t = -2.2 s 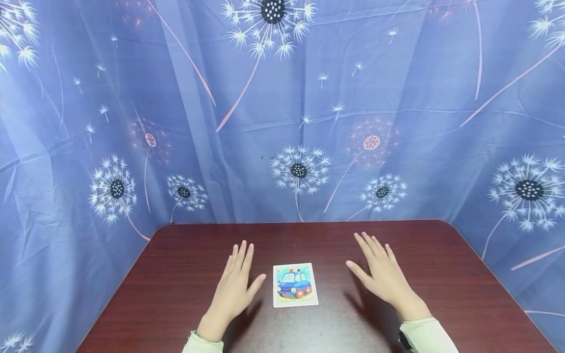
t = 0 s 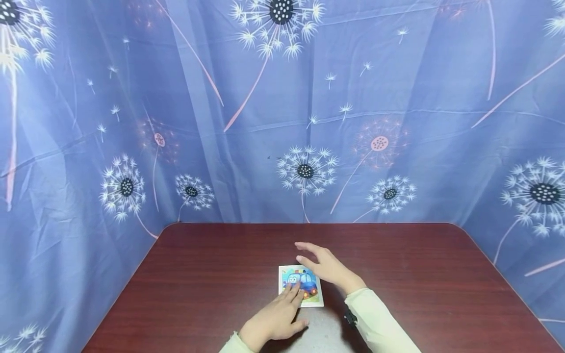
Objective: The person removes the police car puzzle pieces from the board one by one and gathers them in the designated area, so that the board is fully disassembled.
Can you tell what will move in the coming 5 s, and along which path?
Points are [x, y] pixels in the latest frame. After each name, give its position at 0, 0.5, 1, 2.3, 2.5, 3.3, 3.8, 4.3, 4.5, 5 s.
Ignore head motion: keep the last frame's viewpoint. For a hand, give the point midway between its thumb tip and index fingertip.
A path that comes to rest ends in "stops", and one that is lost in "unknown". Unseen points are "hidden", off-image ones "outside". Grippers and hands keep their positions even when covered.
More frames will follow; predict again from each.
light turquoise corner puzzle piece: [287, 275] [287, 275] [287, 275] [287, 274] [288, 274] [287, 273] [289, 269] [302, 263] [311, 259] [332, 258]
right hand: [299, 252] [292, 261] [292, 267] [292, 273] [292, 272] [289, 269] [292, 266] [305, 259] [314, 256] [336, 256]

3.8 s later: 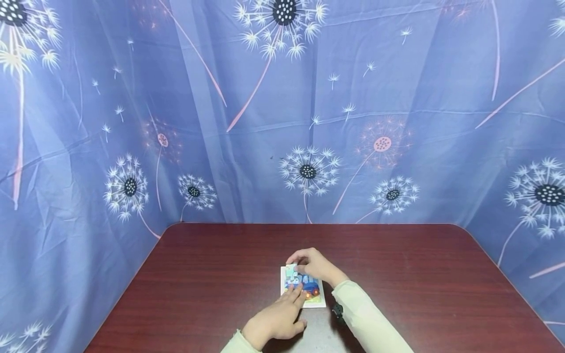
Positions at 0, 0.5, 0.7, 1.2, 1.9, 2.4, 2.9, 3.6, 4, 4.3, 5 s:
light turquoise corner puzzle piece: [291, 270] [304, 263] [313, 260] [334, 259] [339, 264] stops
right hand: [294, 267] [308, 260] [316, 257] [339, 256] [342, 262] [341, 263] [340, 263] [326, 258] [308, 263] [301, 270] [301, 275]

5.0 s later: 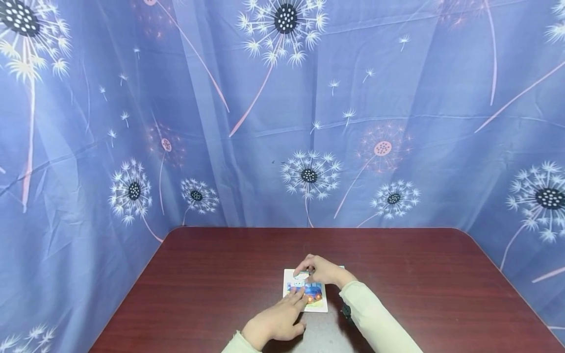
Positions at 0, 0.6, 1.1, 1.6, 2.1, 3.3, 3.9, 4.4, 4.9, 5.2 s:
puzzle piece with red siren: [304, 276] [304, 274] [303, 274] [308, 269] [328, 264] [358, 269] stops
right hand: [303, 279] [307, 277] [307, 272] [312, 267] [330, 259] [361, 265] [360, 268] [360, 268] [360, 265] [353, 260]

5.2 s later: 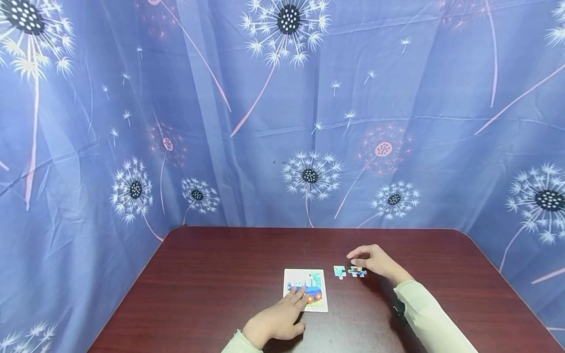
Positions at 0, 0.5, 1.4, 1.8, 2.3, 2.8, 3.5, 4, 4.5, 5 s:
sky blue corner puzzle piece: [315, 277] [315, 277] [316, 278] [316, 278] [316, 276] [315, 275] [324, 267] [344, 261] [368, 263] [376, 268]
right hand: [353, 260] [329, 259] [316, 282] [316, 283] [316, 277] [317, 273] [325, 263] [345, 259] [368, 260] [377, 266]

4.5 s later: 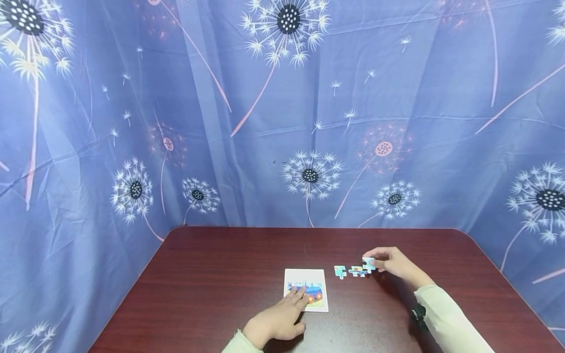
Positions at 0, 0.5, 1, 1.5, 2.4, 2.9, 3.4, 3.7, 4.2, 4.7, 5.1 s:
left hand: [310, 312] [310, 312] [310, 312] [311, 312] [311, 313] [316, 324] stops
right hand: [369, 260] [378, 266] [379, 268] [379, 268] [375, 259] [346, 256] [319, 262] [308, 268] [297, 278] [297, 285] [296, 287]

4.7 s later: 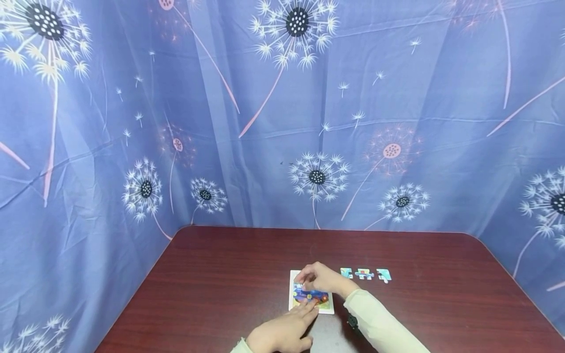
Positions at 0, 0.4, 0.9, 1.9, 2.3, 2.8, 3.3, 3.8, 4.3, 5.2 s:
puzzle piece with blue car hood: [298, 290] [299, 291] [299, 289] [316, 274] [330, 273] [347, 278] [350, 288] stops
right hand: [303, 286] [302, 288] [302, 286] [318, 269] [332, 269] [349, 274] [352, 283] [352, 284] [352, 284] [334, 273]

